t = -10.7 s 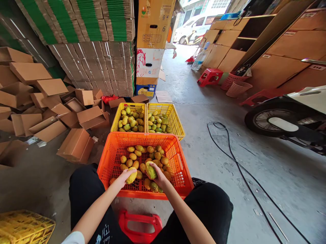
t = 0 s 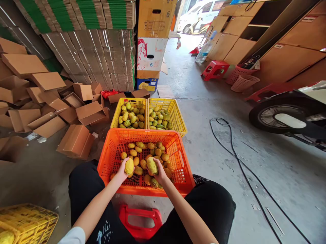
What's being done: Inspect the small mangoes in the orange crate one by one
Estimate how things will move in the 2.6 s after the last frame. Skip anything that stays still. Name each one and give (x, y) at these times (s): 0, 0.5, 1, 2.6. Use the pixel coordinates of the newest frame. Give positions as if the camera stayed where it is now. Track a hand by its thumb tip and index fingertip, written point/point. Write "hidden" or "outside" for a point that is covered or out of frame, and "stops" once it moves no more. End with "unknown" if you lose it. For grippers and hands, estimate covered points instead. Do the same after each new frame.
left hand: (129, 158)/(129, 160) (128, 155)/(130, 158) (130, 159)/(132, 160) (133, 163)/(133, 166)

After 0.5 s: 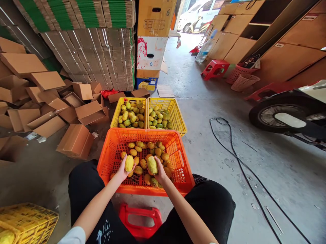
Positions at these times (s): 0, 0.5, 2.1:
small yellow mango: (129, 163) (131, 165) (131, 171)
left hand: (128, 155)/(130, 157) (130, 158)/(132, 159) (133, 162)/(133, 166)

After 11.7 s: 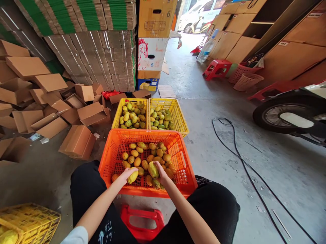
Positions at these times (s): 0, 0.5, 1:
left hand: (137, 169)/(134, 169) (131, 165)/(134, 168) (138, 169)/(133, 169)

